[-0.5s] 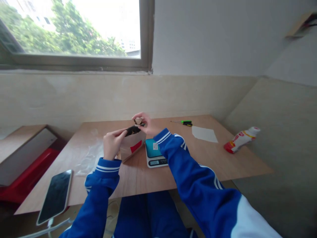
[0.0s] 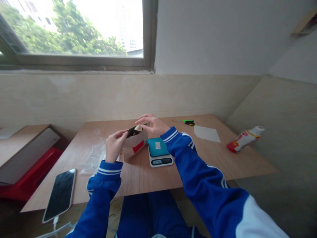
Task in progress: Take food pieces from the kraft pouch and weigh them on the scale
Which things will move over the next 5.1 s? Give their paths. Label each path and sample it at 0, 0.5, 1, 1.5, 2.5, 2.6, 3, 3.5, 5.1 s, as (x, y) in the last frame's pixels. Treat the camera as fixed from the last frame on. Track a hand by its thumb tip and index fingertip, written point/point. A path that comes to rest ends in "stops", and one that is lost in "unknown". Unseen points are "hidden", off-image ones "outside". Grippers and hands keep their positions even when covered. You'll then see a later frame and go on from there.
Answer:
kraft paper pouch with red label: (134, 143) (135, 143) (135, 140) (137, 127) (143, 135) (142, 134) (137, 132) (135, 132) (133, 133)
left hand: (127, 133)/(129, 132) (127, 139)/(128, 133) (123, 137)/(125, 137) (125, 116)/(128, 117) (131, 137)/(134, 131) (131, 137)/(133, 131) (124, 133)/(127, 130) (121, 142)/(127, 136) (75, 180)/(45, 195)
right hand: (140, 127)/(136, 124) (137, 131)/(139, 130) (144, 128)/(144, 123) (143, 114)/(145, 110) (154, 130)/(154, 126) (154, 130)/(154, 127) (151, 129)/(149, 130) (149, 136)/(145, 135) (191, 170)/(185, 167)

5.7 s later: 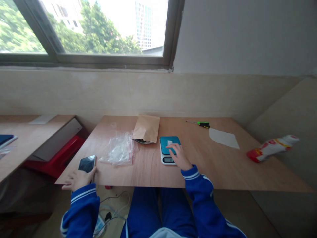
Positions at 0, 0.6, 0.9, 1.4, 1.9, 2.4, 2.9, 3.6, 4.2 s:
kraft paper pouch with red label: (147, 130) (146, 129) (147, 128) (155, 130) (160, 154) (150, 157) (143, 164) (149, 157) (145, 158)
pale dried food slice: hidden hidden hidden hidden hidden hidden hidden (178, 148) (171, 143)
right hand: (170, 149)/(166, 148) (143, 140)/(145, 132) (149, 133)/(149, 131) (173, 123)/(169, 123) (173, 144)/(178, 145) (171, 148)/(170, 146) (164, 168)/(166, 166) (188, 138)/(185, 146) (175, 138)/(176, 143)

